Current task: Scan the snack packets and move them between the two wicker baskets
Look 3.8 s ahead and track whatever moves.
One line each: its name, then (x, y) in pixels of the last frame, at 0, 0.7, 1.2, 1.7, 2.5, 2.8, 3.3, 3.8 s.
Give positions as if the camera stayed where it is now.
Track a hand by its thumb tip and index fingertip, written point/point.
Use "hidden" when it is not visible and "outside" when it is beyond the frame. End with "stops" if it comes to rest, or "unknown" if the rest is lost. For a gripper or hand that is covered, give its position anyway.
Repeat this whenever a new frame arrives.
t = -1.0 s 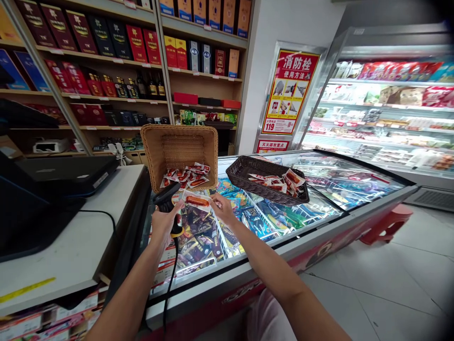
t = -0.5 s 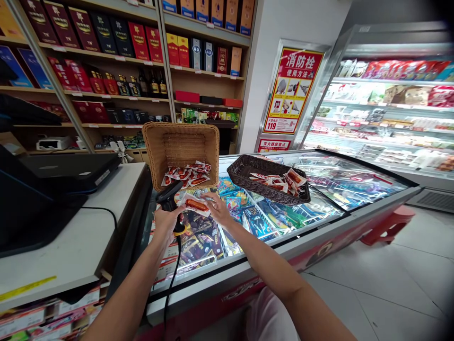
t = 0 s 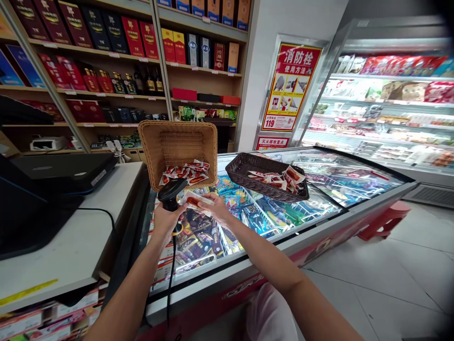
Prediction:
black handheld barcode scanner: (175, 197) (188, 197) (192, 201) (171, 192) (159, 194) (154, 194) (189, 200) (190, 198)
red and white snack packet: (196, 202) (214, 188) (216, 187) (257, 174) hidden hidden hidden hidden
red and white snack packet: hidden hidden hidden hidden hidden (194, 173) (215, 185) (218, 184)
right hand: (199, 203)/(200, 200) (214, 191)/(215, 189) (215, 192)/(217, 187) (250, 177)/(257, 169) (184, 174)/(185, 173) (202, 174)/(201, 173) (227, 184)/(226, 185) (232, 182)/(231, 185)

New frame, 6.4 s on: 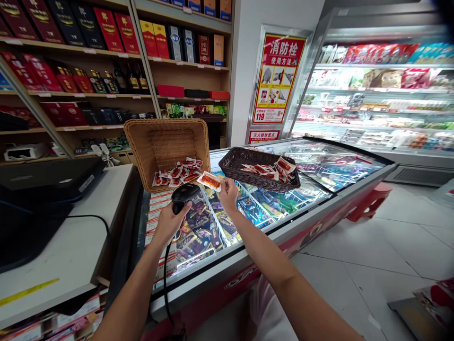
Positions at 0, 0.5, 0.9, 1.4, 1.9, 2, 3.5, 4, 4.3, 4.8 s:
black handheld barcode scanner: (184, 196) (180, 195) (134, 194) (120, 199) (157, 196) (168, 195) (156, 193) (158, 194) (161, 193) (166, 192)
red and white snack packet: (210, 181) (228, 175) hidden hidden hidden hidden hidden hidden hidden hidden
red and white snack packet: hidden hidden hidden hidden (187, 175) (205, 179) (191, 191) (185, 199) (189, 203) (202, 187)
left hand: (193, 205)/(184, 216) (189, 201)/(181, 214) (149, 191)/(146, 202) (135, 194)/(137, 207) unknown
right hand: (223, 180)/(223, 187) (238, 176)/(233, 180) unknown

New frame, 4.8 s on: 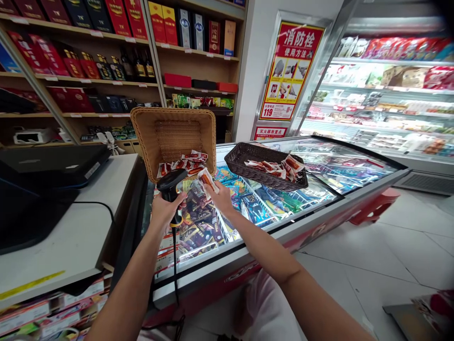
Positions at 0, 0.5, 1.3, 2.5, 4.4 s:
black handheld barcode scanner: (171, 184) (191, 191) (192, 192) (191, 190) (151, 182)
red and white snack packet: (207, 181) (213, 177) (211, 178) (222, 174) hidden
left hand: (190, 193)/(179, 195) (195, 202)/(188, 200) (195, 202)/(188, 200) (196, 199)/(188, 201) (163, 186)/(164, 193)
right hand: (204, 184)/(207, 190) (212, 181)/(214, 187) (215, 181)/(217, 186) (226, 172)/(228, 178) (201, 166)/(199, 168)

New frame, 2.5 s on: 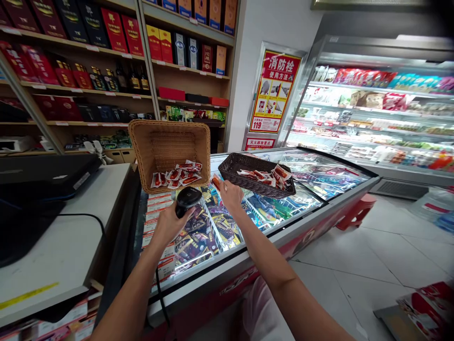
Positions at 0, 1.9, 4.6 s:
black handheld barcode scanner: (187, 199) (148, 192) (154, 193)
left hand: (193, 208)/(185, 210) (161, 196)/(160, 203) (165, 197)/(163, 204)
right hand: (221, 181)/(222, 187) (197, 176)/(194, 177) (199, 192)/(193, 194)

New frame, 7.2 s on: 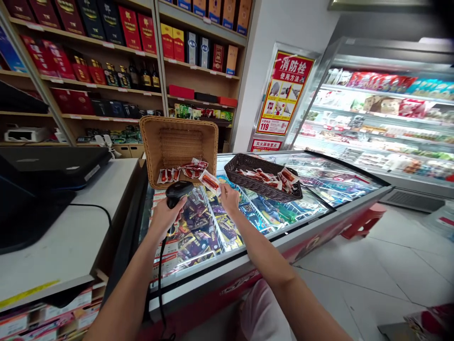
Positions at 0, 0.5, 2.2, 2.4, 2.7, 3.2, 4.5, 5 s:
black handheld barcode scanner: (178, 192) (187, 194) (152, 189) (152, 189) (153, 190) (176, 193) (183, 196) (159, 187)
red and white snack packet: hidden hidden hidden hidden hidden (212, 186) (210, 193) (240, 169)
left hand: (188, 198)/(180, 206) (196, 202)/(186, 212) (165, 190)/(161, 199) (165, 192)/(163, 203) (166, 191)/(164, 203) (188, 196)/(180, 207) (191, 207)/(178, 215) (174, 190)/(166, 200)
right hand: (220, 182)/(219, 187) (225, 181)/(223, 186) (196, 170)/(194, 169) (182, 169)/(181, 170) (183, 169)/(180, 168) (219, 189)/(214, 190) (216, 196)/(210, 195) (246, 168)/(240, 167)

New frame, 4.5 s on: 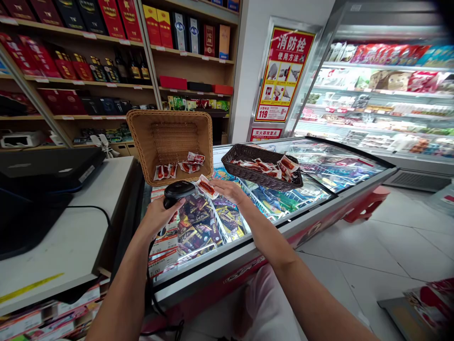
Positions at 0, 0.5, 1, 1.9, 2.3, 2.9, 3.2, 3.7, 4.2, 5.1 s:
black handheld barcode scanner: (177, 192) (152, 185) (154, 186) (161, 188) (182, 198) (185, 201) (177, 193) (155, 188) (159, 189) (178, 193)
red and white snack packet: (206, 188) (236, 160) hidden hidden hidden hidden hidden hidden hidden hidden
red and white snack packet: hidden hidden (192, 160) (206, 181) (216, 196) (219, 204) (227, 171) hidden hidden hidden
red and white snack packet: hidden hidden hidden (195, 159) (195, 159) (195, 159) (195, 159) (195, 159) (196, 160) (219, 192)
left hand: (186, 203)/(174, 212) (167, 188)/(160, 198) (168, 190)/(163, 201) (175, 189)/(170, 201) (188, 211)/(176, 219) (189, 215)/(177, 220) (186, 202)/(174, 212) (169, 189)/(164, 201) (172, 190)/(167, 204) (187, 203)/(177, 214)
right hand: (213, 190)/(207, 190) (242, 160)/(237, 158) (195, 166)/(193, 166) (221, 177)/(217, 179) (216, 186)/(216, 187) (216, 194)/(217, 194) (237, 165)/(235, 165) (203, 161)/(198, 159) (195, 162)/(192, 163) (216, 182)/(215, 187)

